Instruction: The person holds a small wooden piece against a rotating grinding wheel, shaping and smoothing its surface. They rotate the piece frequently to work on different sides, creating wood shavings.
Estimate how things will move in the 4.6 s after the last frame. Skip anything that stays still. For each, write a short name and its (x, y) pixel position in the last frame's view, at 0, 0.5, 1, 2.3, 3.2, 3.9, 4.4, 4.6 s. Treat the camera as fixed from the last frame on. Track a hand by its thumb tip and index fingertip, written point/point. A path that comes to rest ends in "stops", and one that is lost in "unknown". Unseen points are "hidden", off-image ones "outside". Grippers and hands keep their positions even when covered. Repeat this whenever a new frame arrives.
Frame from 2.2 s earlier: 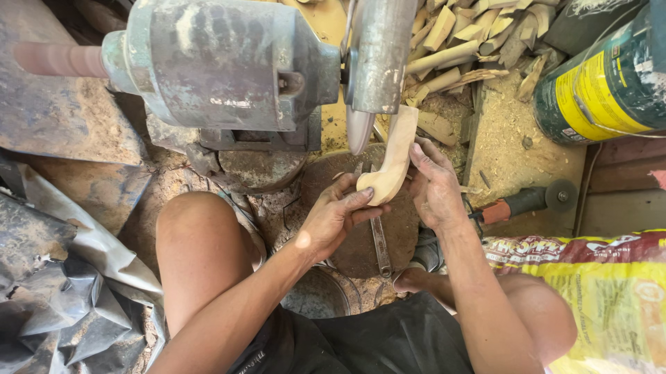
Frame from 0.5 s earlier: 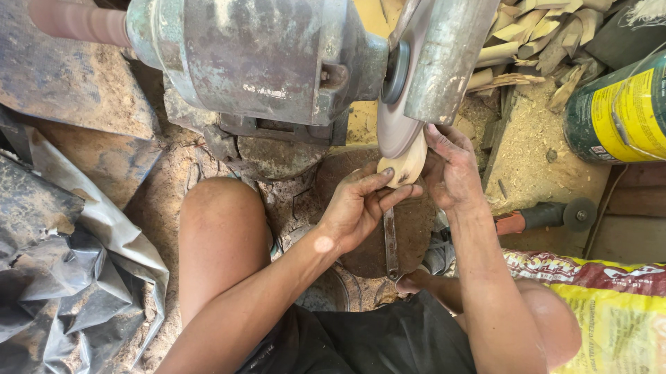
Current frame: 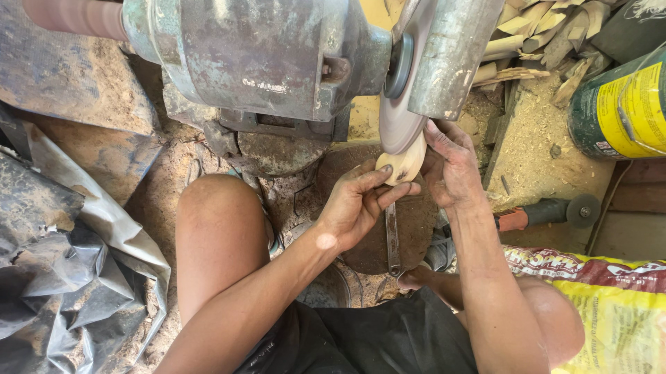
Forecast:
curved wooden handle piece: (408, 159) (400, 167) (413, 162) (407, 161) (407, 173) (407, 159) (401, 164) (398, 167)
left hand: (384, 169)/(400, 161) (375, 180)/(386, 170) (394, 176)/(401, 164) (385, 170)/(398, 160) (382, 200)/(377, 178) (389, 165)/(396, 156) (383, 168)/(392, 161) (379, 174)/(388, 167)
right hand: (433, 123)/(419, 114) (423, 143)/(411, 121) (440, 133)/(421, 118) (430, 130)/(423, 111) (429, 172)/(419, 138) (436, 125)/(426, 111) (427, 130)/(417, 111) (424, 136)/(417, 113)

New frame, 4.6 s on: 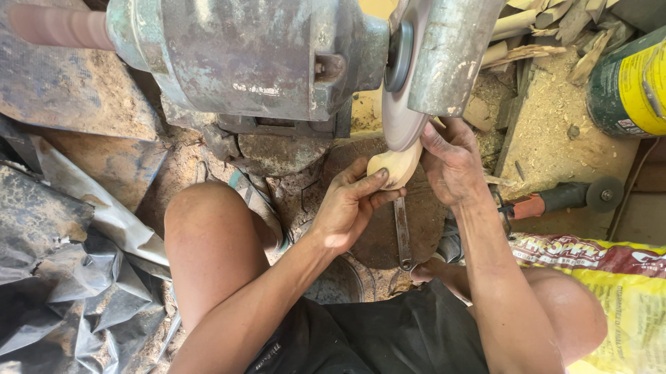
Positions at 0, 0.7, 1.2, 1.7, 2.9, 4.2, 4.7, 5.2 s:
curved wooden handle piece: (402, 161) (397, 174) (407, 185) (428, 167) (428, 133) (410, 153) (428, 135) (407, 152)
left hand: (382, 170)/(392, 161) (373, 197)/(384, 185) (378, 225)/(365, 194) (402, 210)/(388, 174) (393, 169)/(396, 155) (385, 189)/(377, 178) (406, 179)/(391, 159) (400, 167)/(397, 163)
right hand: (428, 128)/(420, 103) (417, 160)/(412, 131) (430, 191)/(418, 155) (421, 184)/(427, 151) (419, 153)/(437, 105) (407, 171)/(410, 143) (426, 155)/(434, 119) (419, 145)/(416, 116)

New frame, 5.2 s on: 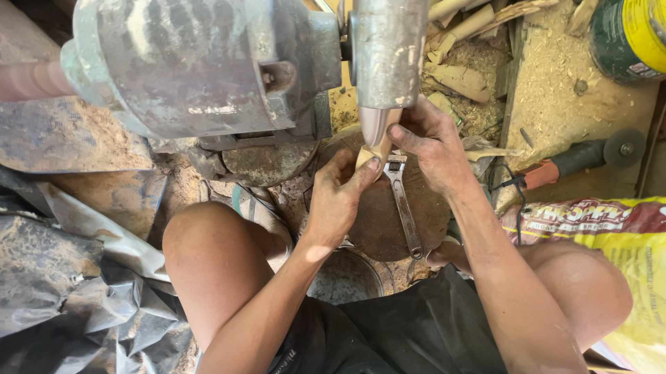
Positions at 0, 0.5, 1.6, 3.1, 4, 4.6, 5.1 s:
curved wooden handle piece: (381, 142) (385, 141) (378, 149) (387, 135) (384, 143) (397, 157) (404, 151)
left hand: (374, 161)/(374, 155) (374, 158)/(377, 159) (364, 181)/(365, 187) (381, 154)/(380, 143) (369, 168)/(376, 169) (373, 189)/(385, 185) (383, 197)/(384, 175)
right hand: (389, 134)/(385, 102) (390, 131)/(383, 105) (382, 157)/(375, 132) (397, 125)/(397, 82) (390, 143)/(388, 104) (418, 150)/(404, 121) (429, 140)/(414, 112)

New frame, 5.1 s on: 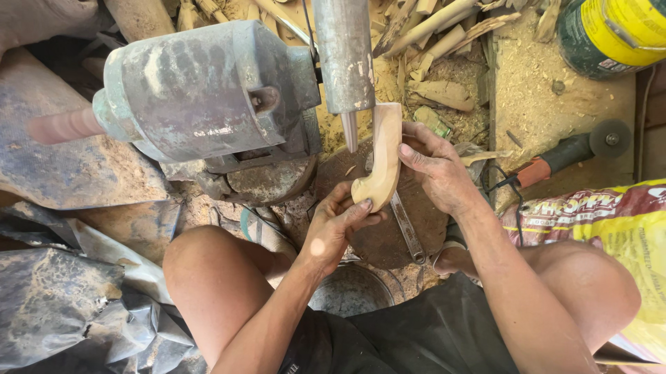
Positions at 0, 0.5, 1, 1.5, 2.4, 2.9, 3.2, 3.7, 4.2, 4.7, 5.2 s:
curved wooden handle piece: (384, 159) (378, 150) (380, 157) (376, 172) (394, 180) (399, 175) (383, 170) (367, 159) (366, 160) (367, 162) (369, 153)
left hand: (369, 201)/(371, 184) (366, 196)/(352, 182) (393, 207)/(358, 170) (357, 205)/(331, 167) (390, 225)/(392, 204) (389, 225)/(377, 192) (383, 215)/(372, 179) (378, 202)/(368, 174) (376, 191)/(373, 169) (389, 209)/(382, 181) (380, 188)/(379, 167)
right hand: (403, 147)/(391, 126) (396, 147)/(384, 123) (401, 145)/(388, 121) (409, 166)/(409, 146) (401, 204)/(397, 164) (404, 182)/(408, 138) (397, 176)/(393, 131) (376, 155)/(368, 118) (370, 138)/(363, 113) (370, 138)/(362, 119) (375, 118)/(369, 107)

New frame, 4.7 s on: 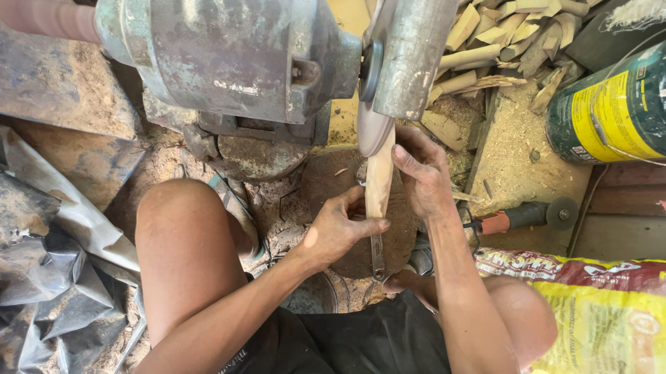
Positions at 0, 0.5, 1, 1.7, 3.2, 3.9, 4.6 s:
curved wooden handle piece: (380, 172) (383, 164) (384, 186) (400, 187) (385, 156) (384, 187) (389, 186)
left hand: (388, 225)/(385, 195) (388, 202)/(386, 180) (385, 248)/(378, 214) (381, 241)/(362, 204) (391, 176)/(388, 169) (375, 246)/(370, 225) (350, 206)/(354, 177)
right hand: (395, 150)/(387, 129) (400, 132)/(395, 120) (404, 170)/(398, 140) (422, 191)/(420, 143) (400, 112)/(388, 109) (407, 182)/(401, 141) (412, 206)/(418, 158)

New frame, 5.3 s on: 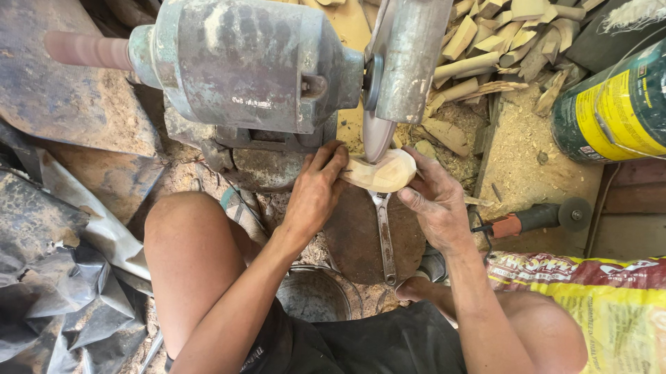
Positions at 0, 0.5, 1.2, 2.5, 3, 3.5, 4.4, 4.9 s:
curved wooden handle piece: (380, 173) (380, 172) (380, 172) (387, 172) (393, 170) (397, 173) (398, 186) (408, 179)
left hand: (342, 181)/(345, 148) (347, 178)/(348, 144) (353, 179)/(351, 146) (380, 188)/(380, 157) (401, 195)/(390, 167) (413, 206)/(404, 180) (412, 217)/(413, 213) (394, 221)/(376, 200)
right hand: (400, 194)/(404, 151) (400, 191)/(406, 148) (395, 190)/(404, 149) (397, 184)/(401, 144) (402, 178)/(400, 142) (410, 165)/(403, 140) (408, 157)/(402, 142) (435, 170)/(426, 142)

